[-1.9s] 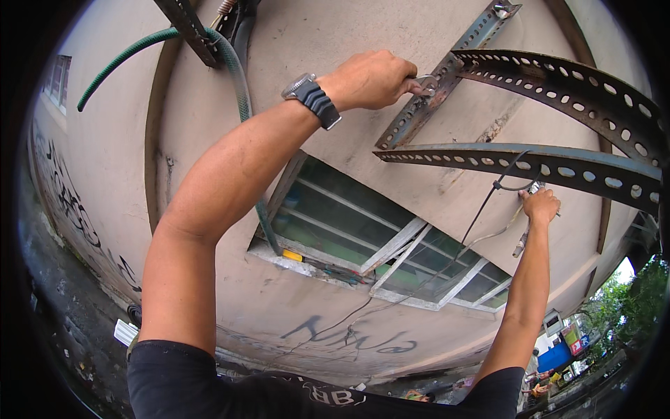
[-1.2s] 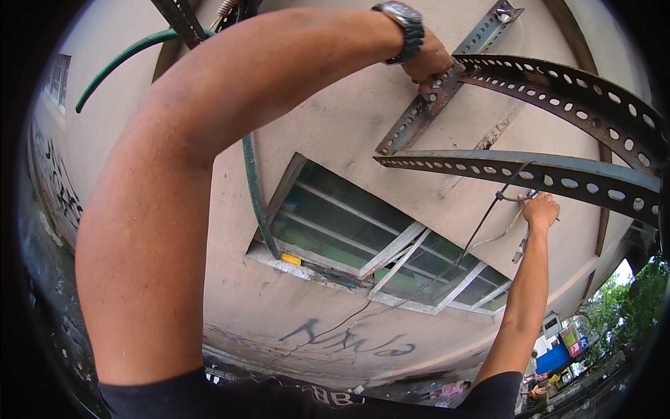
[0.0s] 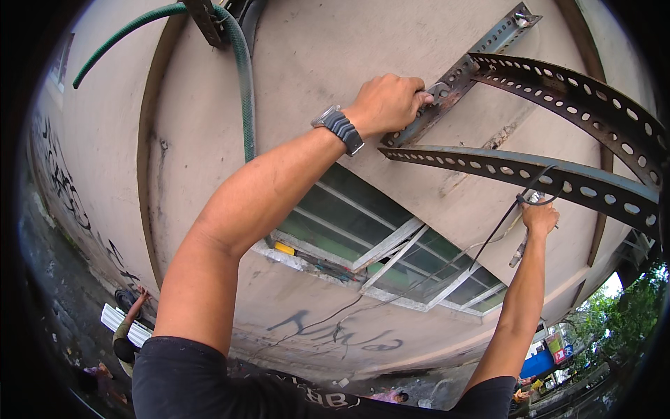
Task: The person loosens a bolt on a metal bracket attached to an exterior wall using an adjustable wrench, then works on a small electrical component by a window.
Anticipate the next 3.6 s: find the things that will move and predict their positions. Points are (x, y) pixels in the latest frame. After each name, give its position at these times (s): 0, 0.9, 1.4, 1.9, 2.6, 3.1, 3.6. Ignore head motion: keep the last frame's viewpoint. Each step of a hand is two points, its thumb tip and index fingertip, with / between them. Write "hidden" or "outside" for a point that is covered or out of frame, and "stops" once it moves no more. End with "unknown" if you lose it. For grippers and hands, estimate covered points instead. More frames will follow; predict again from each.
left hand: (430, 98)/(417, 95) (437, 65)/(429, 59) (426, 98)/(415, 97) (432, 93)/(421, 87) (422, 97)/(410, 94) (427, 92)/(415, 89) (424, 90)/(412, 84)

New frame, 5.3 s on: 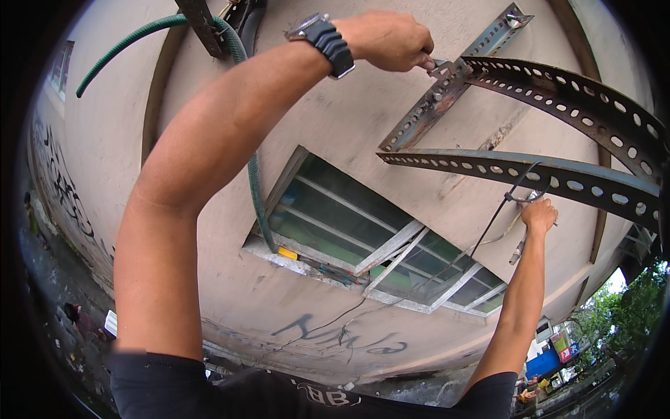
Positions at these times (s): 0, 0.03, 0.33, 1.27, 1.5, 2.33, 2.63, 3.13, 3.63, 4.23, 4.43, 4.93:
adjustable wrench: (441, 69) (435, 71) (426, 91) (439, 88) (436, 85) (424, 94) (428, 94) (435, 86) (429, 93) (424, 56) (421, 82) (422, 99)
left hand: (429, 66)/(414, 60) (426, 73)/(411, 68) (422, 95)/(409, 90) (425, 67)/(414, 66) (417, 71)/(409, 68) (418, 100)/(404, 98) (419, 96)/(408, 91) (423, 67)/(412, 58) (419, 96)/(406, 92) (414, 53)/(406, 41) (412, 83)/(399, 78) (419, 108)/(405, 117)
right hand: (520, 199)/(542, 205) (520, 199)/(542, 204) (519, 196)/(541, 200) (519, 195)/(542, 197) (520, 198)/(542, 194) (522, 200)/(541, 192) (521, 200)/(542, 195) (524, 200)/(543, 185) (525, 198)/(539, 180) (526, 193)/(536, 178) (525, 196)/(537, 183) (521, 198)/(540, 186)

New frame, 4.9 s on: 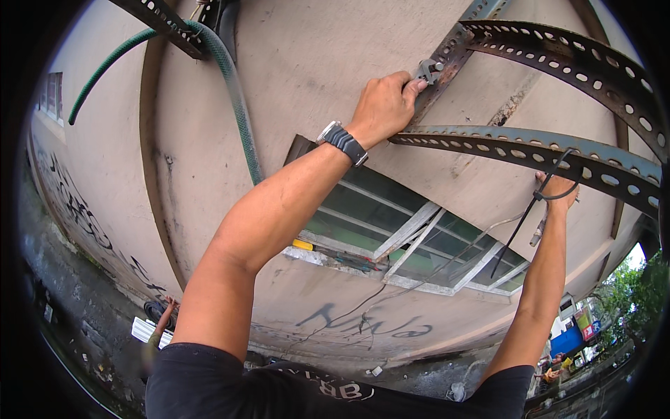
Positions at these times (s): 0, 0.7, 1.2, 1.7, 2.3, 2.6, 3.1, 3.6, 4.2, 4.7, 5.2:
adjustable wrench: (426, 73) (429, 75) (430, 53) (425, 75) (434, 74) (432, 72) (430, 67) (433, 63) (428, 71) (423, 69) (453, 71)
small metal bolt: (439, 67) (439, 67) (435, 63) (440, 69) (442, 68) (441, 69) (440, 67) (441, 68) (439, 69) (434, 62) (464, 77)
left hand: (423, 83)/(410, 94) (431, 88)/(425, 98) (425, 49)/(412, 39) (418, 82)/(405, 83) (430, 87)/(417, 96) (429, 82)/(414, 91) (424, 69)/(407, 68) (428, 64)/(411, 56) (419, 75)/(405, 81) (420, 78)/(410, 86) (436, 63)/(430, 56)
right hand: (542, 174)/(560, 161) (540, 176)/(560, 169) (538, 173)/(557, 164) (542, 177)/(559, 168) (541, 177)/(558, 169) (541, 175)/(562, 174) (540, 173)/(563, 178) (540, 174)/(562, 180) (540, 173)/(562, 176) (539, 169)/(560, 169) (559, 188)/(574, 185)

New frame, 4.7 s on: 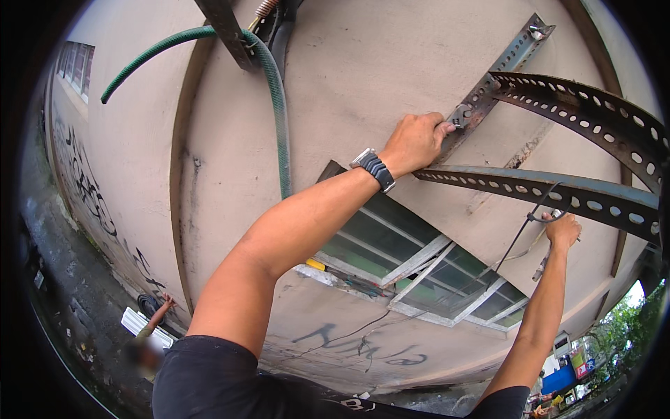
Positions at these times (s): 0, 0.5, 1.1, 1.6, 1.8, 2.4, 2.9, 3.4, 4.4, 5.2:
adjustable wrench: (456, 119) (483, 123) (461, 129) (460, 115) (460, 105) (463, 121) (468, 95) (459, 123) (461, 123) (467, 113)
small metal bolt: (467, 114) (492, 130) (471, 125) (471, 118) (465, 120) (472, 120) stops
left hand: (453, 127)/(443, 133) (469, 115)/(464, 108) (455, 135)/(443, 137) (451, 113)/(440, 109) (454, 107)/(441, 102) (456, 124)/(445, 122) (459, 91)/(443, 85) (453, 129)/(441, 132) (451, 128)/(438, 127) (462, 109)/(448, 98)
right hand: (549, 214)/(568, 215) (566, 233)/(580, 230) (549, 219)/(569, 224) (551, 219)/(570, 223) (549, 219)/(570, 223) (550, 219)/(570, 223) (555, 222)/(572, 226) (550, 219)/(570, 223) (556, 220)/(569, 207) (555, 221)/(570, 225)

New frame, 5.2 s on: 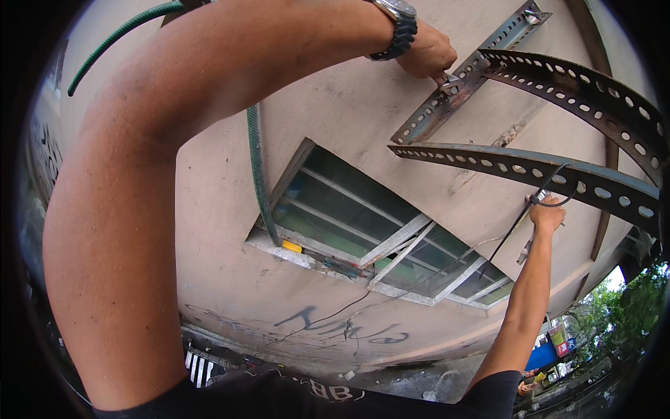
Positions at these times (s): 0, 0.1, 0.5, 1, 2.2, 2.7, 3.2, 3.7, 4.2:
adjustable wrench: (447, 84) (443, 83) (440, 95) (441, 93) (442, 93) (448, 79) (438, 94) (440, 89) (442, 90)
left hand: (442, 79)/(427, 68) (438, 81)/(423, 69) (433, 103)/(420, 105) (437, 100)/(423, 104) (436, 95)/(420, 96) (450, 71)/(438, 55) (434, 103)/(418, 108) (432, 92)/(414, 91) (438, 88)/(419, 87)

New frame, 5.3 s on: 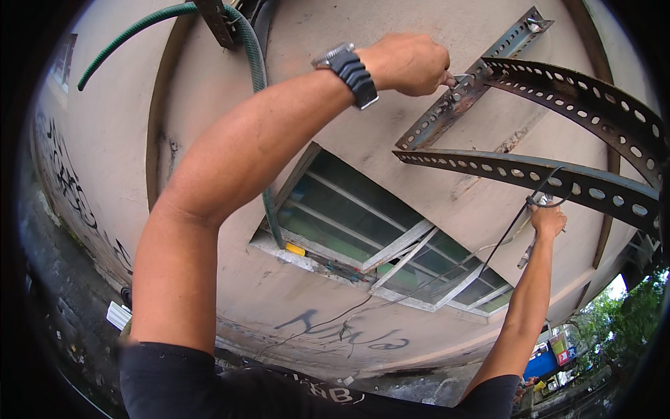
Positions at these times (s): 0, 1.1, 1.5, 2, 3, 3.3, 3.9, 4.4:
adjustable wrench: (461, 80) (450, 52) (445, 98) (449, 101) (459, 88) (469, 66) (449, 93) (472, 81)
left hand: (447, 78)/(429, 75) (447, 55)/(431, 42) (437, 103)/(423, 105) (445, 109)/(430, 117) (458, 87)/(445, 68) (461, 58)/(440, 51) (441, 91)/(425, 84) (467, 74)/(460, 56)

